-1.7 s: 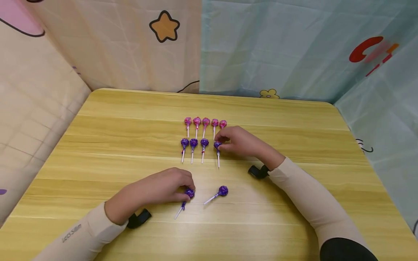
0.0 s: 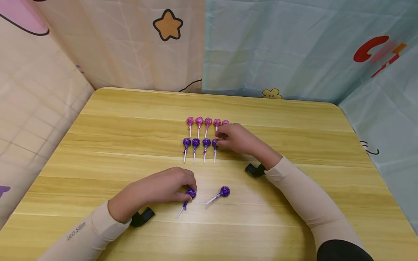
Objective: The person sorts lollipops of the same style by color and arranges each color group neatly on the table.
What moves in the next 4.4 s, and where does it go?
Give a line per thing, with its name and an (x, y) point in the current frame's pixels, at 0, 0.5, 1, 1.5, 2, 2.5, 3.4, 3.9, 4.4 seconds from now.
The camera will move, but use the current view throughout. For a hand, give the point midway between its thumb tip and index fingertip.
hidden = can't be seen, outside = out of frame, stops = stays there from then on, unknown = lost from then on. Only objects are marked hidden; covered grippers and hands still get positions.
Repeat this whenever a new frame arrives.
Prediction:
purple lollipop: (188, 199) (189, 199) (196, 182) (207, 163) (216, 153) (220, 148) (224, 147) stops
left hand: (191, 198) (191, 197) (198, 179) (209, 158) (217, 149) (221, 143) (225, 143) stops
right hand: (215, 141) (220, 145) (224, 163) (229, 173) (227, 184) (224, 190) stops

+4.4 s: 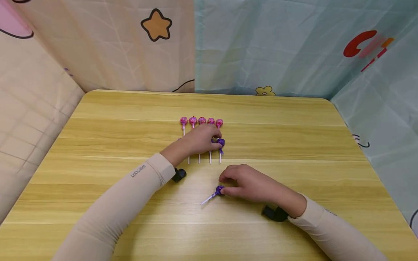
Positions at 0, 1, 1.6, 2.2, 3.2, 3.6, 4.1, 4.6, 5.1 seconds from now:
purple lollipop: (216, 194) (216, 194) (217, 196) (218, 198) (224, 180) (228, 164) (230, 152) (229, 149) (230, 148)
left hand: (219, 142) (220, 143) (220, 143) (217, 145) (177, 149) (165, 154) (160, 157) stops
right hand: (219, 190) (216, 193) (218, 195) (218, 197) (223, 175) (228, 160) (229, 148) (228, 143) (228, 144)

